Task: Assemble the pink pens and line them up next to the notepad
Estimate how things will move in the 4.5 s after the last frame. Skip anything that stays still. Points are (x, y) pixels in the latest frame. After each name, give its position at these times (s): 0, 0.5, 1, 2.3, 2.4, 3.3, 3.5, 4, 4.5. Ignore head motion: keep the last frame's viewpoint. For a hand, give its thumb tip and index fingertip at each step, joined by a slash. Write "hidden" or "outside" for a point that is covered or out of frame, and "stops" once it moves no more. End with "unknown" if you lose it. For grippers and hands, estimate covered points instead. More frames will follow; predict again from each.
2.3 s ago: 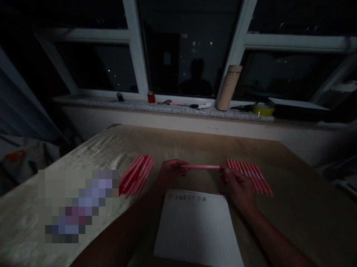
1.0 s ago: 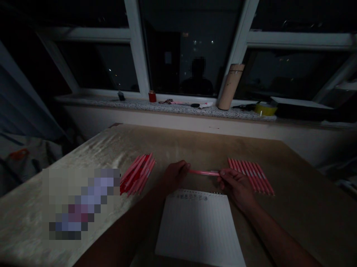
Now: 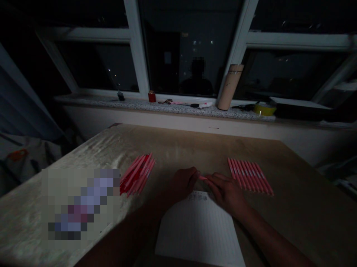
left hand: (200, 175)/(196, 183) (198, 172)/(195, 181) (197, 174)/(193, 181) (197, 174)/(194, 179) (197, 175)/(195, 178) (192, 169)/(186, 179) (191, 167)/(185, 180) (191, 167)/(186, 179) (188, 164)/(185, 177)
right hand: (208, 183)/(201, 180) (207, 182)/(201, 177) (208, 185)/(202, 181) (209, 184)/(203, 180) (209, 184)/(203, 179) (215, 177)/(213, 183) (214, 178)/(212, 176) (214, 178)/(213, 176) (215, 176)/(215, 173)

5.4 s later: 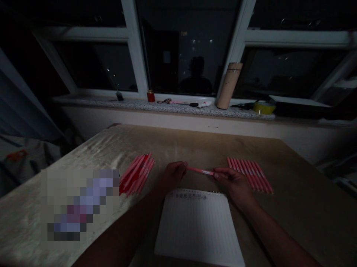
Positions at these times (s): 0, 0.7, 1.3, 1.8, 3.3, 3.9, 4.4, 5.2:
small pink pen tip: hidden hidden hidden hidden (201, 169) (199, 169) (199, 170) (191, 168)
left hand: (186, 163)/(183, 176) (187, 164)/(183, 177) (191, 168)/(188, 175) (190, 166)/(189, 171) (184, 166)/(184, 167) (181, 165)/(182, 165) (183, 165)/(183, 162) (190, 167)/(190, 170)
right hand: (215, 175)/(215, 171) (215, 178)/(214, 172) (209, 182)/(201, 174) (209, 181)/(201, 175) (212, 178)/(205, 173) (211, 178)/(204, 174) (211, 178)/(204, 174) (213, 181)/(204, 176)

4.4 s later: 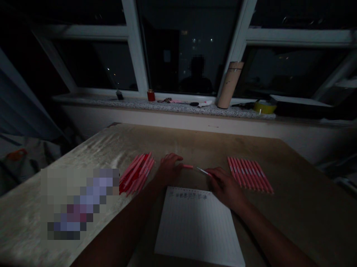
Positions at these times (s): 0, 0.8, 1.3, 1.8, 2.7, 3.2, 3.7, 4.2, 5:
white pen refill: hidden (202, 173) (204, 173) (204, 174) (197, 172) (195, 176) stops
small pink pen tip: (199, 169) (191, 167) hidden hidden hidden hidden hidden (195, 170) (201, 173)
left hand: (183, 164)/(183, 161) (191, 166)/(190, 169) (182, 169)/(182, 169) (182, 167)/(181, 169) (186, 168)/(188, 169) (182, 173)/(186, 173) (195, 177)/(196, 171) (194, 172)/(194, 172) (189, 168)/(190, 168)

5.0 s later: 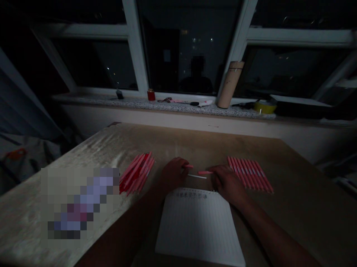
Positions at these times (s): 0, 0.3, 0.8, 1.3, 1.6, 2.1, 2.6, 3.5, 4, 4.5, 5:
right hand: (217, 177)/(209, 173) (218, 177)/(207, 174) (218, 176)/(206, 173) (220, 175)/(209, 172) (223, 174)/(214, 171) (227, 174)/(218, 171) (226, 174)/(218, 171) (223, 172)/(217, 167) (221, 171)/(215, 168) (221, 172)/(213, 171) (213, 172)/(211, 172)

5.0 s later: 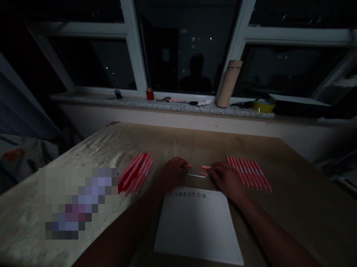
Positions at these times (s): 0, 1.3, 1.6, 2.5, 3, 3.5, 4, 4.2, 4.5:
left hand: (189, 167)/(189, 167) (187, 167)/(186, 165) (189, 174)/(187, 161) (180, 167)/(181, 159) (178, 172)/(182, 160) (177, 172)/(182, 161) (179, 170)/(182, 161) (179, 168)/(181, 161) (176, 164)/(179, 159)
right hand: (212, 171)/(210, 172) (215, 170)/(211, 168) (218, 166)/(215, 165) (218, 154)/(210, 159) (217, 155)/(209, 159) (212, 161)/(209, 162) (208, 169)/(206, 170) (209, 168)/(207, 170) (219, 159)/(213, 164)

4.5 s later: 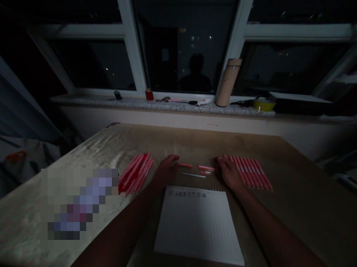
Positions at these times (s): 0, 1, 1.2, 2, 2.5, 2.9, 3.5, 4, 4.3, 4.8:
small pink pen tip: (205, 172) hidden hidden hidden hidden hidden hidden hidden (200, 167) (198, 168)
left hand: (176, 164)/(179, 158) (180, 162)/(180, 159) (180, 162)/(180, 159) (183, 164)/(183, 160) (184, 164)/(183, 160) (186, 165)/(186, 162) (191, 168)/(191, 167) (196, 173)/(196, 173) (194, 171)/(195, 170) (195, 170)/(195, 170)
right hand: (219, 158)/(213, 163) (206, 173)/(205, 173) (206, 173)/(205, 173) (209, 168)/(210, 171) (205, 173)/(206, 175) (205, 172)/(207, 175) (204, 172)/(206, 173) (201, 173)/(199, 173) (206, 166)/(204, 165) (207, 166)/(209, 162)

